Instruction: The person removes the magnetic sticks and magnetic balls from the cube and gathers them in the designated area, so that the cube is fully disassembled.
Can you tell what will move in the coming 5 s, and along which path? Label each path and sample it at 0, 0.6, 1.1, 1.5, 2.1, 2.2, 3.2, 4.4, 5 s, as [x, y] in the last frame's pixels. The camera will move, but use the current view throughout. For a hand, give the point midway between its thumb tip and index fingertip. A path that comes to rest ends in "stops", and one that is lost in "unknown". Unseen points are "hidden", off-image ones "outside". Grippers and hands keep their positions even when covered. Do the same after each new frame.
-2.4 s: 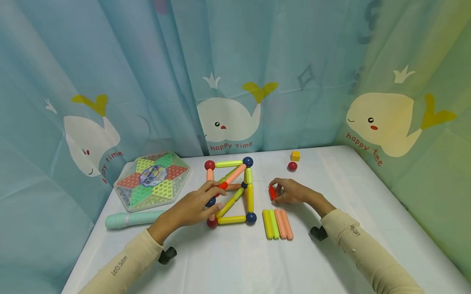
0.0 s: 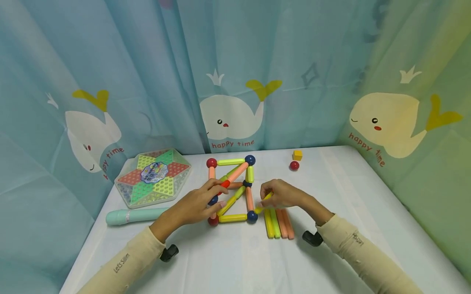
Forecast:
long yellow magnetic stick: [263, 203] [262, 212] [266, 211] [274, 208] [301, 214] [303, 221] [294, 224] stops
short lime green magnetic stick: [251, 174] [251, 174] [251, 174] [251, 174] [251, 174] [251, 174] [251, 174] [255, 170] [269, 172]
right hand: [270, 204] [266, 216] [268, 215] [278, 208] [304, 215] [304, 216] [299, 209] [262, 168] [272, 172]

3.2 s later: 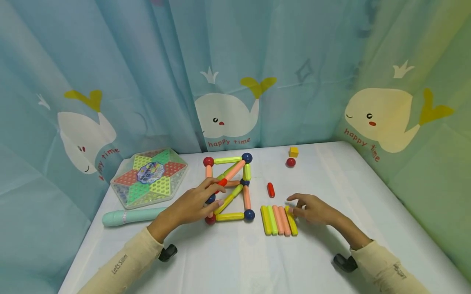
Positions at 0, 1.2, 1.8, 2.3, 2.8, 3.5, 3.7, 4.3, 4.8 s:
short lime green magnetic stick: [248, 171] [251, 167] [266, 169] [281, 186] [278, 189] stops
right hand: [296, 206] [259, 166] [269, 169] [286, 189] [282, 191] [280, 192] [280, 192] [280, 191] [268, 164]

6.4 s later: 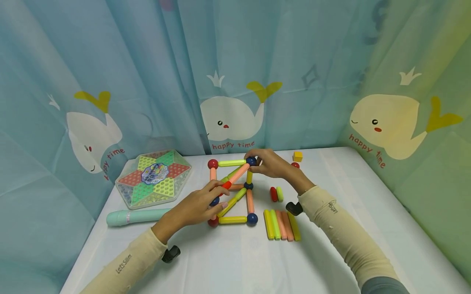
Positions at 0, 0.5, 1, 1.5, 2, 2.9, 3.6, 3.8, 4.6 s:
dark blue magnetic ball: [252, 161] [252, 161] [251, 161] [252, 161] [252, 161] [253, 161] [259, 162] [259, 163] [285, 165]
long lime green magnetic stick: [231, 175] [231, 175] [231, 175] [231, 175] [231, 175] [231, 175] [249, 178] [250, 179] [273, 184]
right hand: [255, 165] [255, 166] [255, 165] [255, 166] [254, 165] [254, 166] [260, 168] [260, 169] [283, 173]

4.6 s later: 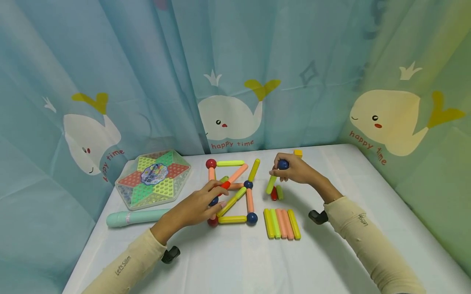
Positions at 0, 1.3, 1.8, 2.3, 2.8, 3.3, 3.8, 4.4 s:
dark blue magnetic ball: [283, 164] [307, 194] [296, 190] [290, 187] [303, 169] [304, 164] stops
long lime green magnetic stick: [272, 183] [300, 221] stops
right hand: [282, 172] [303, 200] [299, 191] [294, 190] [309, 172] [311, 165] [311, 164] [313, 160]

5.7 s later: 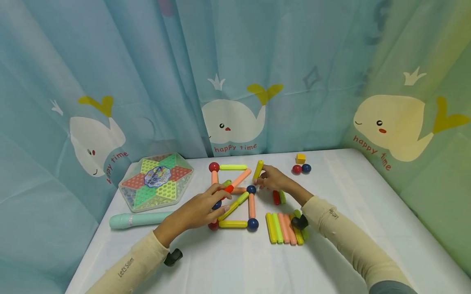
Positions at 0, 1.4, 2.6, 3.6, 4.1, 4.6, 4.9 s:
long yellow magnetic stick: [258, 171] [317, 220] [311, 231] [314, 237] stops
long pink magnetic stick: [241, 178] [241, 178] [241, 178] [241, 178] [242, 177] [245, 193] [260, 190]
right hand: [264, 178] [322, 217] [311, 225] [263, 172] [257, 173] [255, 194] [269, 188]

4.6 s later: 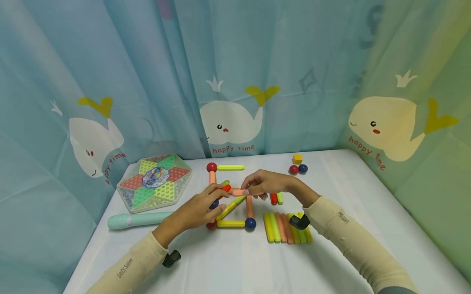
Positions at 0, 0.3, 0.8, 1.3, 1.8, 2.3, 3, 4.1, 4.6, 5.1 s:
long pink magnetic stick: [242, 192] [258, 189] [303, 199] [320, 219] [318, 223] [312, 226] stops
right hand: [253, 193] [267, 187] [309, 194] [323, 216] [323, 223] [320, 225] [320, 218] [320, 219] [323, 218] [323, 215]

